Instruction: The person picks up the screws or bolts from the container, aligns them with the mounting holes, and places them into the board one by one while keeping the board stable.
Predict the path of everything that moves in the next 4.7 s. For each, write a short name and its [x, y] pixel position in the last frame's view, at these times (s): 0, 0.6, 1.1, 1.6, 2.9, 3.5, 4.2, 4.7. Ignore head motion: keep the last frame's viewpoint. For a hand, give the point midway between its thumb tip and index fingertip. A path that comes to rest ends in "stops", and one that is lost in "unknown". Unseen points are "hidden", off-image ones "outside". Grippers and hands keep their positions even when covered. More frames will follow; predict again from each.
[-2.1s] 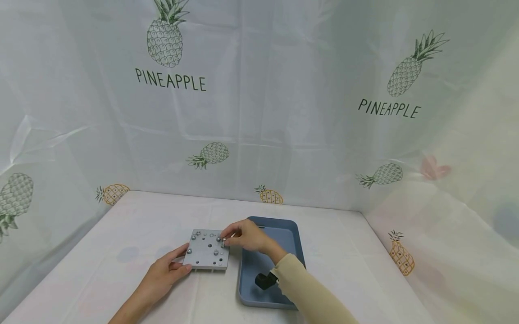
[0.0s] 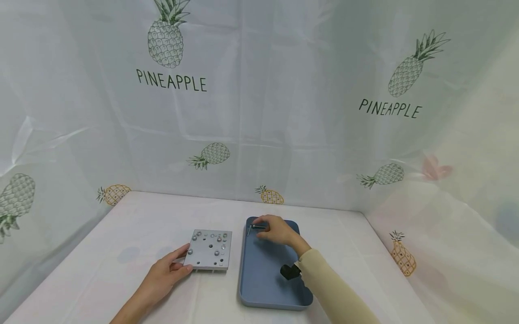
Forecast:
thick silver bolt: [259, 227] [259, 227] [257, 233] [259, 234] [255, 235] [245, 238] [235, 246] [230, 250]
right hand: [255, 233] [257, 233] [257, 238] [258, 239] [255, 238] [244, 241] [234, 248] [228, 253]

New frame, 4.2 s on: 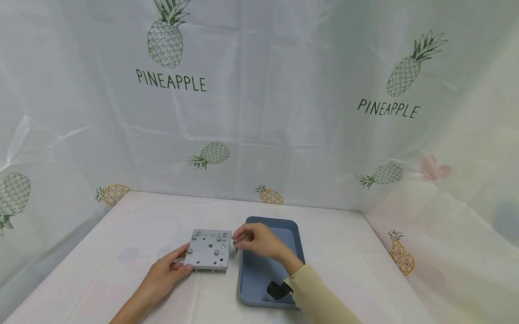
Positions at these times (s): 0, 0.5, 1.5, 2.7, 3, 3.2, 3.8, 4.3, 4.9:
thick silver bolt: [235, 245] [230, 249] [223, 252] [222, 254] [221, 255] stops
right hand: [234, 247] [228, 253] [221, 253] [219, 258] [219, 259] [219, 261] [220, 262] [221, 258] [251, 223]

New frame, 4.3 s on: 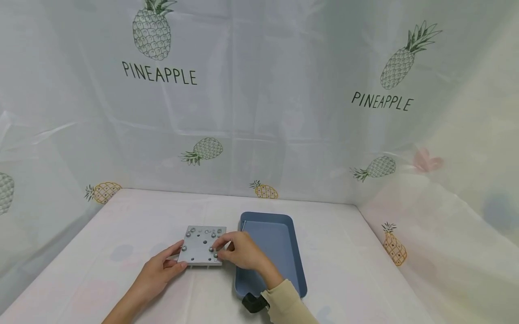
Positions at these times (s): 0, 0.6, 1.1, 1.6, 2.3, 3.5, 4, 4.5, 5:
slim silver bolt: hidden [243, 225] [243, 225] [244, 224] [247, 230] [248, 227] [248, 226] [239, 228] [230, 231]
right hand: [215, 256] [245, 219] [249, 223] [247, 227] [251, 233] [249, 228] [248, 229] [239, 231] [229, 234]

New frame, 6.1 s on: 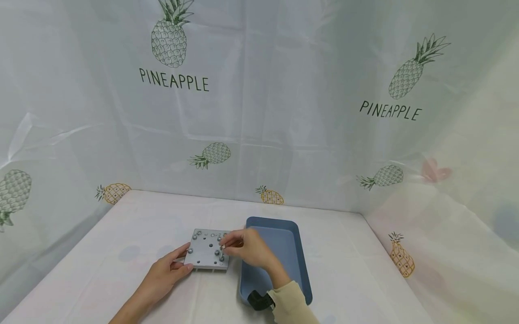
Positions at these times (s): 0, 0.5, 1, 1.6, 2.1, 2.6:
slim silver bolt: [223, 249] [219, 252] [215, 256] stops
right hand: [220, 253] [216, 256] [214, 259] [213, 259] [213, 261] [212, 264]

